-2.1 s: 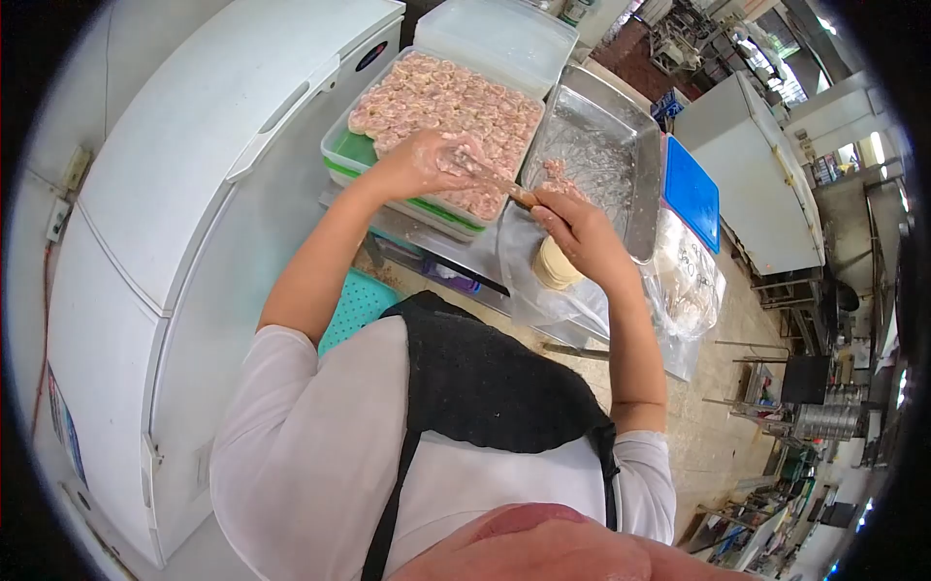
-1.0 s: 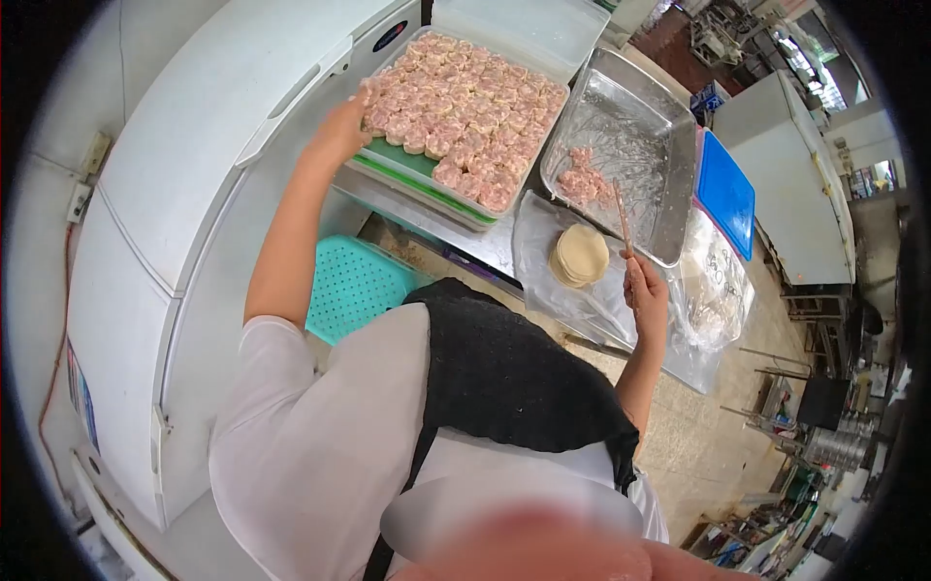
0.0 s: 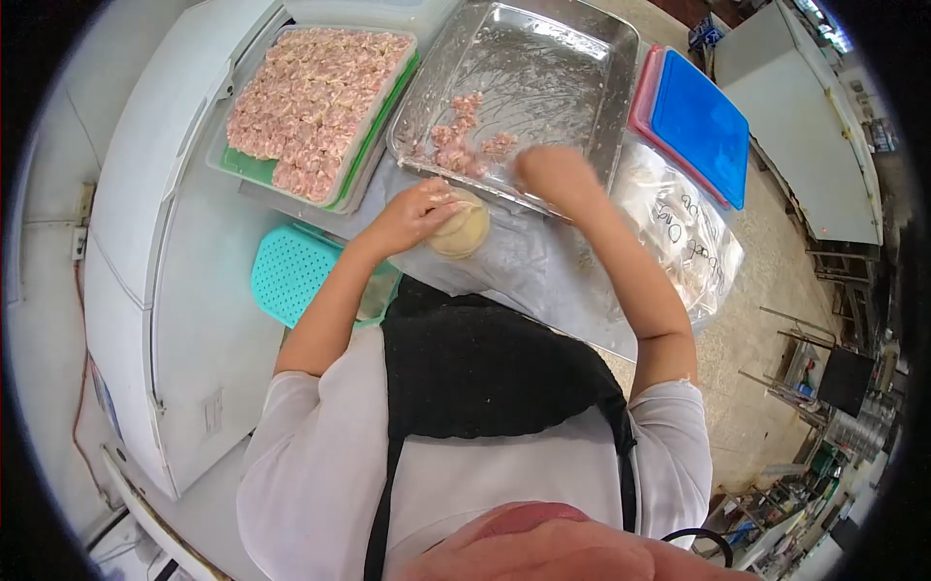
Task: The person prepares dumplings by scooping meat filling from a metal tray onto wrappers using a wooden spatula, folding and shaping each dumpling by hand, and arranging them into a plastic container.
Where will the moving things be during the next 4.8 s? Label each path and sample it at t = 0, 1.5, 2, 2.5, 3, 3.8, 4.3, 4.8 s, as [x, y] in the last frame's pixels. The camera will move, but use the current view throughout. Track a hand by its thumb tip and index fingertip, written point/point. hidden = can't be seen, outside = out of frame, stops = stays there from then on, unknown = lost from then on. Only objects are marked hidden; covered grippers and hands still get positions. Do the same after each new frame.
wooden spatula: [506, 163] [514, 150] [524, 143] [561, 139] [513, 144] [433, 175] [400, 236] [540, 181]
dumpling wrapper with meat filling: [458, 219] [461, 135] [473, 122] [490, 122] [453, 132] [349, 170] [343, 197] [419, 166]
left hand: [456, 213]/[458, 208] [442, 92]/[479, 96] [420, 71]/[478, 77] [494, 131]/[495, 81] [474, 142]/[478, 129] [376, 193]/[378, 167] [373, 220]/[383, 190] [450, 196]/[455, 168]
right hand: [517, 167]/[535, 169] [522, 171]/[505, 176] [563, 174]/[565, 157] [597, 168]/[591, 156] [551, 192]/[559, 171] [459, 242]/[483, 215] [421, 276]/[440, 250] [571, 220]/[579, 208]

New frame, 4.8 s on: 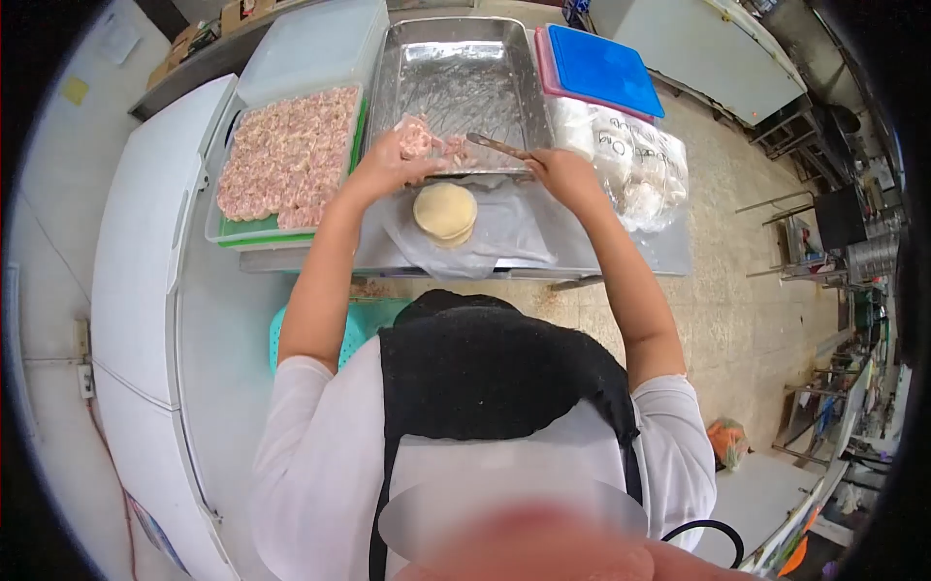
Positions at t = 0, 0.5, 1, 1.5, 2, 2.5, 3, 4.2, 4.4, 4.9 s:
wooden spatula: [499, 147] [514, 121] [460, 135] [427, 140] [399, 155] [343, 171] [245, 196] [305, 184] [325, 180] [456, 124]
dumpling wrapper with meat filling: [413, 141] [446, 129] [406, 130] [203, 221] [214, 217] [218, 205] [215, 211] stops
left hand: [441, 161]/[436, 144] [471, 138]/[463, 126] [436, 141]/[418, 122] [208, 224]/[189, 204] [214, 221]/[202, 202] [211, 214]/[206, 191] [208, 224]/[200, 196] [245, 220]/[253, 209] [247, 217]/[249, 214] [262, 210]/[266, 212]
right hand: [535, 163]/[537, 154] [551, 136]/[543, 127] [510, 148]/[501, 138] [457, 162]/[457, 158] [426, 182]/[428, 174] [364, 187]/[371, 174] [257, 193]/[256, 183] [339, 185]/[349, 179] [365, 187]/[374, 176] [491, 132]/[506, 136]

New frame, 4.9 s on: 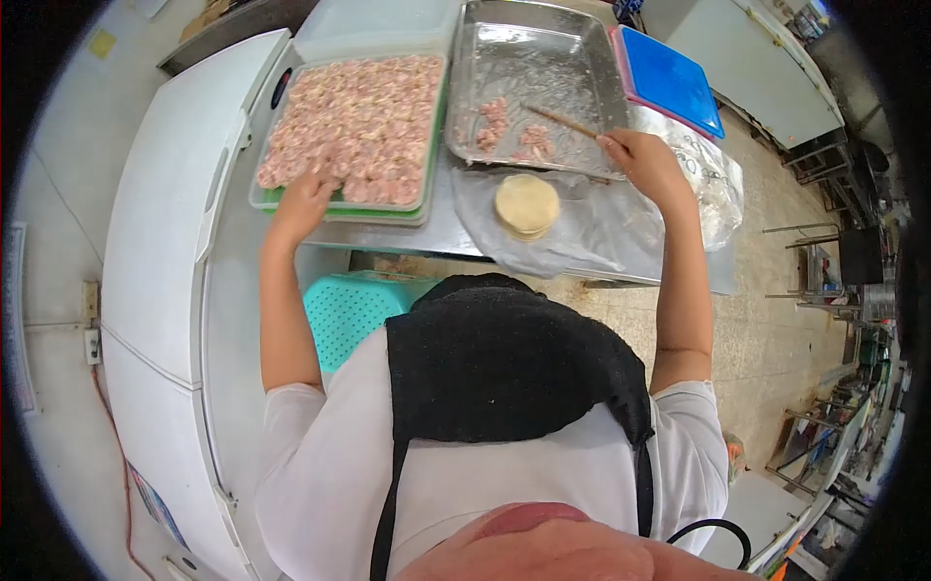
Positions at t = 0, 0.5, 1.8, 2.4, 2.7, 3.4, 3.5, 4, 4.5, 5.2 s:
wooden spatula: [564, 121] [573, 158] [536, 136] [557, 117] [587, 112] [595, 106] [592, 105] [603, 108] [606, 116] [610, 99]
dumpling wrapper with meat filling: [527, 203] [535, 204] [434, 126] [511, 103] [522, 100] [539, 112] [525, 112] [551, 106] [560, 106] [574, 109]
left hand: [327, 179]/[329, 181] [549, 196]/[540, 181] [413, 109]/[423, 99] [461, 75]/[513, 74] [490, 63]/[520, 69] [575, 125]/[569, 112] [555, 110]/[546, 101] [591, 121]/[576, 90] [595, 129]/[587, 103] [571, 71]/[591, 96]
right hand: [603, 137]/[611, 143] [599, 152]/[600, 156] [553, 140]/[553, 153] [603, 137]/[595, 122] [619, 124]/[604, 111] [626, 129]/[613, 115] [630, 116]/[617, 98] [644, 122]/[631, 110] [647, 125]/[630, 117] [645, 114]/[639, 97]

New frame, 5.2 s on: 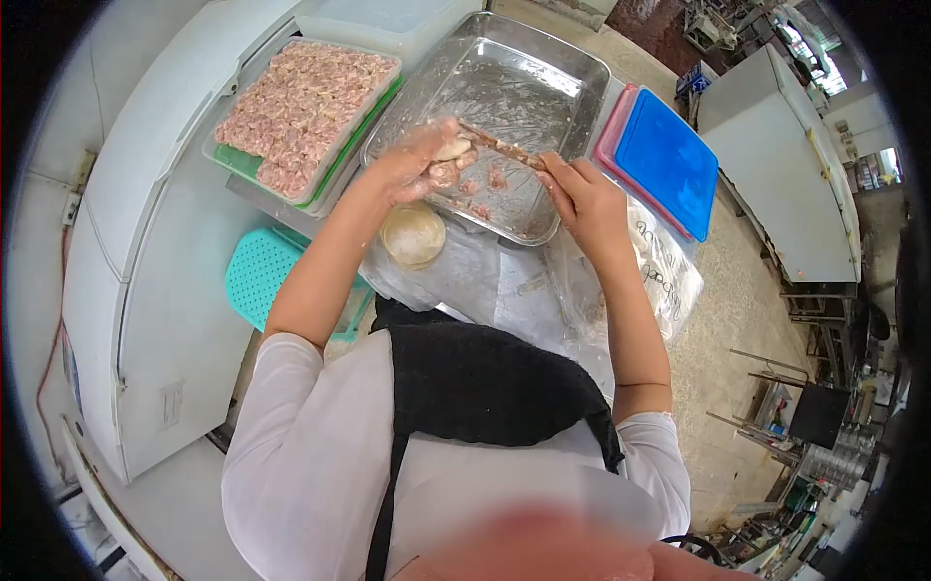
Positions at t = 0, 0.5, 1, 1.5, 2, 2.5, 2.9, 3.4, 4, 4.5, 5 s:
wooden spatula: [502, 148] [514, 169] [523, 148] [345, 167] [357, 156] [416, 175] [433, 173] [508, 195] [515, 207] [469, 206] [419, 158]
dumpling wrapper with meat filling: [451, 150] [453, 154] [412, 159] [314, 156] [227, 146] [252, 153] [248, 156] hidden hidden hidden hidden
dumpling wrapper with meat filling: [412, 234] [412, 234] [412, 234] [412, 234] [412, 234] [412, 234] [412, 234] [418, 232] [400, 197] [327, 134] [315, 170]
left hand: [446, 107]/[477, 139] [476, 174]/[468, 157] [438, 185]/[440, 148] [330, 184]/[337, 151] [229, 162]/[234, 131] [251, 162]/[259, 116] [244, 156]/[255, 126] [421, 246]/[430, 219] [391, 180]/[397, 173] [301, 124]/[312, 113] [292, 150]/[310, 142]
right hand: [544, 175]/[544, 154] [555, 192]/[551, 174] [564, 182]/[559, 169] [385, 190]/[391, 166] [368, 201]/[382, 189] [420, 222]/[428, 211] [468, 191]/[474, 193] [534, 194]/[537, 198] [553, 212]/[556, 214] [498, 217]/[506, 225] [435, 167]/[444, 172]

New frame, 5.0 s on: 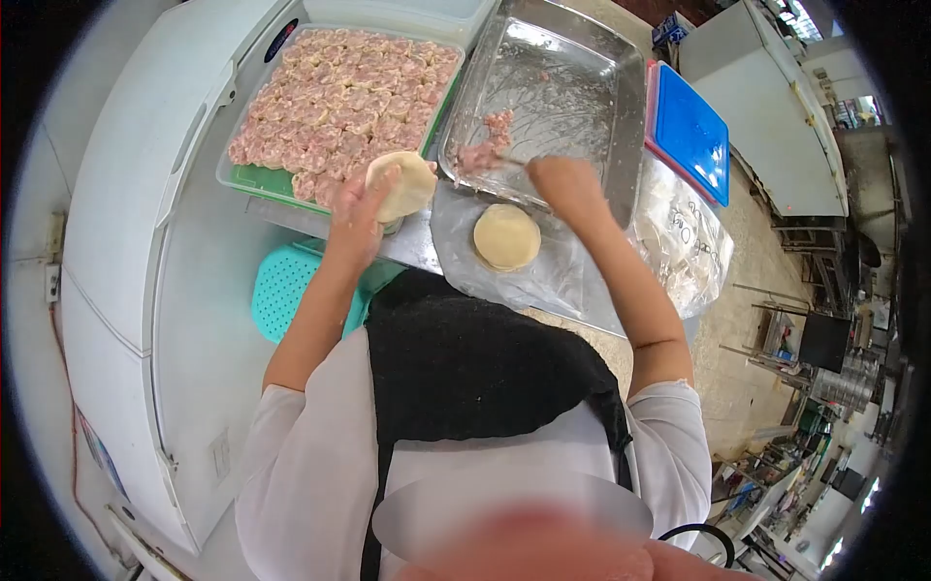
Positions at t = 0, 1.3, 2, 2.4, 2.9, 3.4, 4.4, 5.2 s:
wooden spatula: [512, 161] [609, 158] [606, 160] [624, 154] [535, 156] [388, 162] [479, 171] [550, 168]
dumpling wrapper with meat filling: [400, 184] [525, 132] [533, 145] [555, 154] [476, 136] [345, 146] [269, 169] [258, 167]
left hand: [395, 168]/[409, 154] [512, 99]/[530, 98] [575, 164]/[563, 151] [597, 179]/[584, 136] [507, 164]/[501, 135] [365, 169]/[356, 129] [270, 184]/[259, 133] [252, 180]/[260, 136]
right hand: [534, 171]/[540, 175] [642, 184]/[633, 169] [641, 187]/[632, 168] [657, 181]/[647, 168] [579, 189]/[577, 168] [465, 202]/[465, 172] [509, 211]/[511, 195] [590, 198]/[582, 198]

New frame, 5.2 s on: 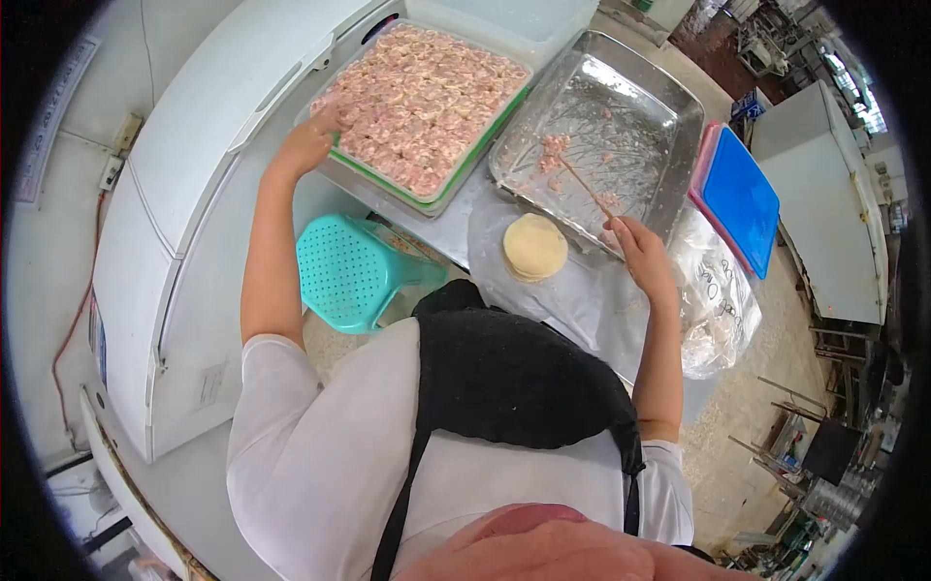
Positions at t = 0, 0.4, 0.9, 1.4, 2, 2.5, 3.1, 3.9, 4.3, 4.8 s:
wooden spatula: [586, 187] [608, 144] [588, 164] [563, 208] [586, 163] [562, 160] [571, 159] [631, 211] [496, 174] [395, 144]
dumpling wrapper with meat filling: [332, 125] hidden hidden hidden hidden [349, 132] [464, 140] [574, 189] [427, 163] [343, 136]
round pale dumpling wrapper: [535, 245] [535, 245] [541, 243] [537, 196] [542, 218] stops
left hand: [324, 133]/[341, 100] [454, 165]/[463, 141] [544, 249]/[540, 243] [531, 195]/[533, 188] [335, 128]/[328, 125] [354, 131]/[346, 117] [487, 164]/[484, 83] [587, 233]/[607, 199] [447, 197]/[472, 131] [348, 168]/[362, 128]
right hand: [618, 221]/[612, 223] [624, 160]/[622, 153] [611, 191]/[598, 174] [593, 212]/[599, 216] [609, 178]/[615, 182] [595, 165]/[606, 175] [607, 186]/[604, 193] [676, 247]/[684, 228] [550, 220]/[556, 202] [434, 188]/[443, 165]

